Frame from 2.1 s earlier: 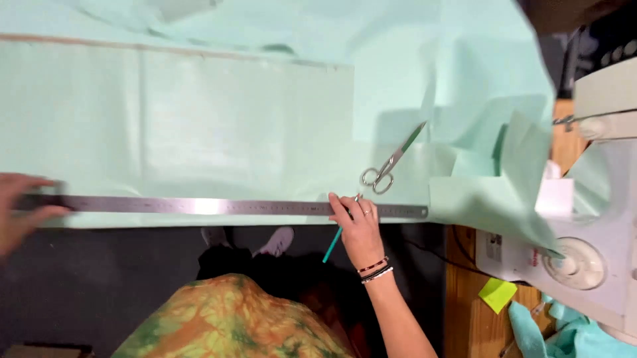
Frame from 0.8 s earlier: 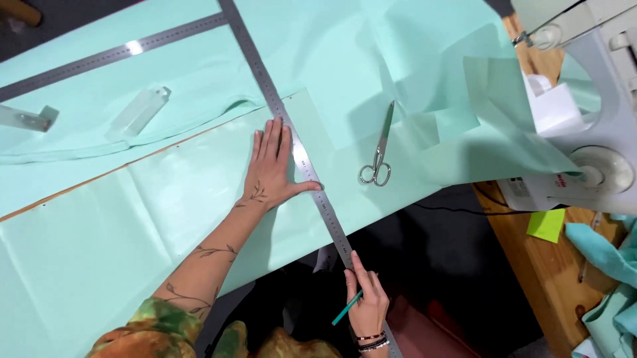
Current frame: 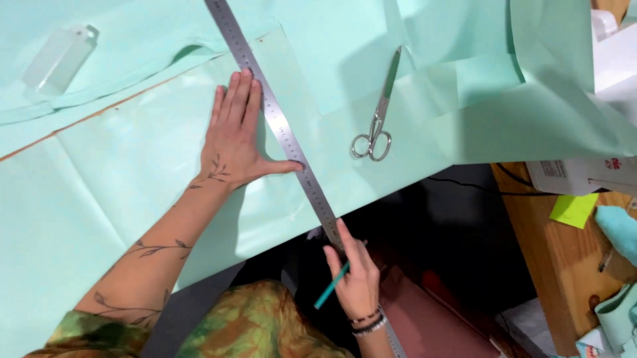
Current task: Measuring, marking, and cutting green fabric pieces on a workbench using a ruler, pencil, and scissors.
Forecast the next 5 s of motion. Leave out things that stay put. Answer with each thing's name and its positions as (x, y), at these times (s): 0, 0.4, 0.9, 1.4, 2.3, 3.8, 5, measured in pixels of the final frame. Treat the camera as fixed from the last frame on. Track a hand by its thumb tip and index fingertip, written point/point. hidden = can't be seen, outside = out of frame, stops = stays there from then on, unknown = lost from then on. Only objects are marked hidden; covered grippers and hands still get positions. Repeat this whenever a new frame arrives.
long steel ruler: (300, 164) (299, 168) (298, 173) (301, 177) (298, 175) (296, 172) (285, 144)
green pencil: (338, 277) (326, 257) (321, 258) (322, 257) (320, 258) (352, 208) (267, 19)
left hand: (302, 168)/(255, 80) (302, 169)/(253, 81) (300, 174)/(253, 84) (301, 172)/(253, 83) (301, 173)/(251, 83) (306, 183)/(253, 82) (306, 181)/(252, 79)
right hand: (327, 250)/(340, 222) (320, 235)/(333, 214) (314, 239)/(328, 216) (317, 237)/(329, 215) (316, 236)/(328, 215) (330, 201)/(339, 203) (243, 21)/(256, 25)

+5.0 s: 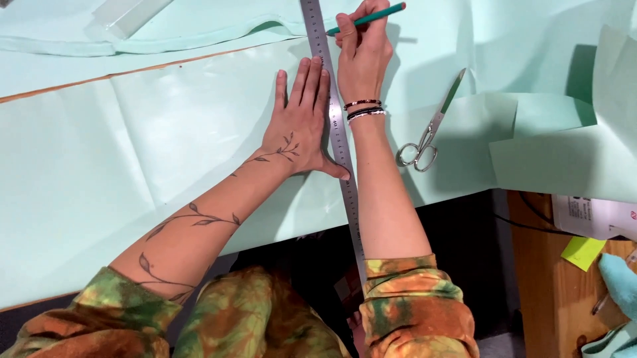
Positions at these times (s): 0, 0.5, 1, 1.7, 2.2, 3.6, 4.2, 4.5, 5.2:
long steel ruler: (338, 139) (343, 146) (343, 159) (338, 149) (341, 150) (402, 60) (385, 91) stops
green pencil: (367, 18) (374, 63) (407, 232) (412, 233) (406, 256) (413, 195) (418, 171) (416, 119) (416, 119)
metal scissors: (433, 127) (433, 127) (433, 127) (433, 127) (433, 127) (433, 127) (433, 127) (432, 125) (420, 264)
left hand: (349, 179)/(324, 71) (348, 178)/(325, 72) (350, 183)/(328, 71) (361, 200)/(357, 179) (335, 223)/(355, 181) (134, 298)/(139, 273) (151, 282)/(164, 258) (211, 293)/(223, 269) (343, 220)/(342, 226)
right hand: (344, 14)/(354, 21) (357, 54)/(366, 57) (386, 210)/(393, 215) (383, 203)/(390, 211) (376, 216)/(385, 225) (404, 172)/(425, 152) (423, 158)/(441, 143) (410, 143)/(424, 150) (400, 284)/(427, 286)

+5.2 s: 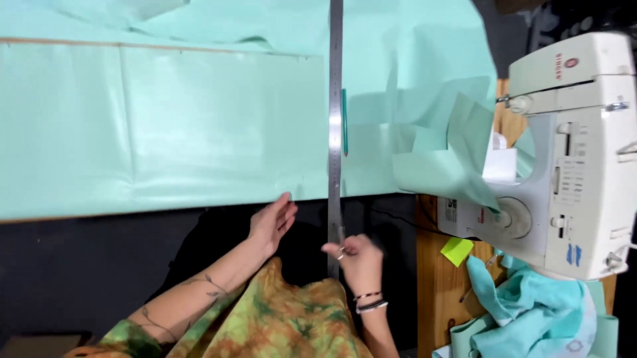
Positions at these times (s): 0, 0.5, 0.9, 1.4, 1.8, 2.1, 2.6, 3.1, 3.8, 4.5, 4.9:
metal scissors: (340, 237) (314, 247) (310, 238) (307, 225) (307, 224) (307, 224) (306, 216) (307, 206) (307, 195) (307, 183) (308, 172)
long mint green fabric panel: (99, 129) (99, 129) (99, 129) (99, 129) (99, 129) (99, 129) (99, 129) (99, 129) (99, 129) (109, 137) (109, 139)
left hand: (289, 194)/(288, 203) (294, 198)/(295, 207) (298, 195)/(300, 203) (301, 198)/(301, 205) (301, 200)/(300, 205) (301, 199)/(300, 204) (302, 201)/(301, 205) (303, 200)/(302, 205) (282, 196)/(278, 208) stops
right hand: (323, 248)/(343, 253) (302, 262)/(308, 280) (298, 258)/(304, 269) (293, 243)/(302, 260) (290, 243)/(304, 261) (289, 243)/(304, 262) (290, 234)/(305, 253) (291, 226)/(304, 242) (290, 212)/(302, 232) (291, 198)/(301, 220) (293, 189)/(301, 212)

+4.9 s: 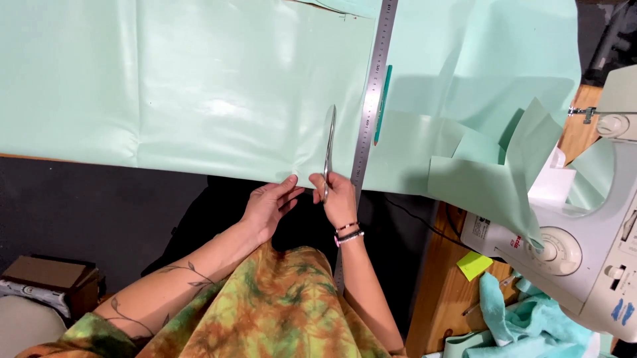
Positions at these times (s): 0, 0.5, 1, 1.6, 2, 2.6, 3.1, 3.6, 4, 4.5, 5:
metal scissors: (329, 154) (329, 147) (329, 143) (328, 130) (331, 119) (334, 99) (336, 87) (337, 80) (339, 70) (338, 74) (402, 62)
long mint green fabric panel: (114, 80) (112, 71) (112, 71) (112, 71) (112, 71) (112, 71) (112, 71) (112, 71) (112, 71) (112, 71) (93, 69)
left hand: (298, 176)/(291, 189) (309, 211)/(306, 221) (321, 46)/(333, 8) (316, 42)/(329, 4) (316, 42)/(329, 5) (316, 42)/(329, 4) (317, 40)/(330, 2) (316, 39)/(329, 0) (316, 39)/outside (319, 33)/outside (329, 26)/(333, 25)
right hand: (309, 170)/(314, 197) (308, 163)/(316, 188) (309, 161)/(326, 181) (305, 147)/(324, 167) (310, 141)/(326, 157) (314, 119)/(338, 140) (314, 109)/(333, 130) (315, 102)/(337, 123) (315, 93)/(342, 112) (314, 91)/(329, 118) (362, 68)/(366, 92)

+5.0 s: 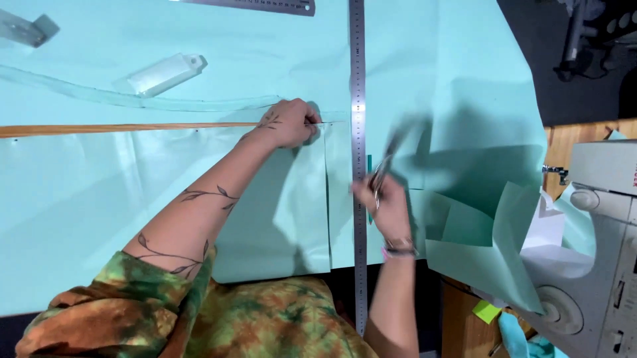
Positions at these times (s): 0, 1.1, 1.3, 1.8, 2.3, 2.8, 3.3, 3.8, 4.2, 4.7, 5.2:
metal scissors: (386, 166) (374, 111) (363, 163) (334, 167) (334, 165) (334, 166) (406, 165) (401, 209) (368, 195) stops
thin green fabric strip with wide tab: hidden hidden hidden hidden hidden hidden (243, 104) (265, 133) (343, 172) stops
left hand: (313, 128)/(316, 123) (315, 128)/(315, 123) (315, 131)/(313, 127) (315, 126)/(314, 132) (319, 124)/(317, 129) (317, 125)/(317, 128) (304, 132)/(303, 112) (347, 167)/(334, 149) (354, 179)/(340, 174) (355, 170)/(343, 166) (348, 162)/(337, 161)
right hand: (351, 179)/(359, 194) (375, 131)/(390, 126) (342, 187)/(359, 191) (321, 188)/(328, 207) (318, 183)/(329, 206) (314, 188)/(332, 209) (375, 186)/(386, 205) (397, 242)/(418, 217) (381, 223)/(391, 191) (383, 227)/(394, 194) (383, 217)/(403, 202)

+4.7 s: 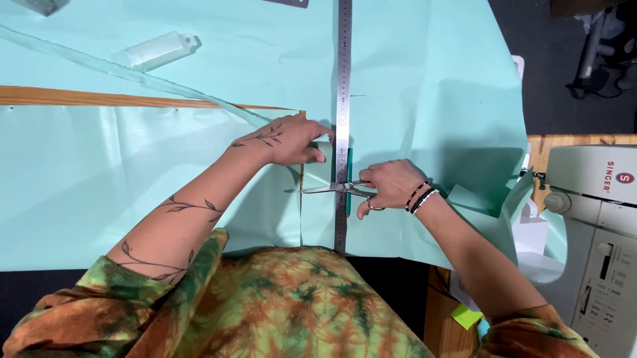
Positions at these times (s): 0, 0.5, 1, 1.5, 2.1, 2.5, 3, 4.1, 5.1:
metal scissors: (343, 187) (348, 189) (359, 147) (350, 150) stops
thin green fabric strip with wide tab: (318, 164) (316, 164) (295, 132) (208, 180) (46, 183) outside outside hidden hidden
left hand: (327, 158)/(316, 154) (322, 150)/(312, 148) (279, 110)/(277, 96) (199, 179)/(199, 179) (4, 209)/(17, 217) outside outside (149, 230)/(162, 221) (170, 118)/(170, 117)
right hand: (358, 220)/(373, 190) (361, 212)/(383, 199) (371, 169)/(387, 165) (364, 112)/(362, 102) (287, 143)/(286, 135) (155, 151)/(142, 127) outside (552, 46)/(594, 23) (183, 143)/(198, 141)

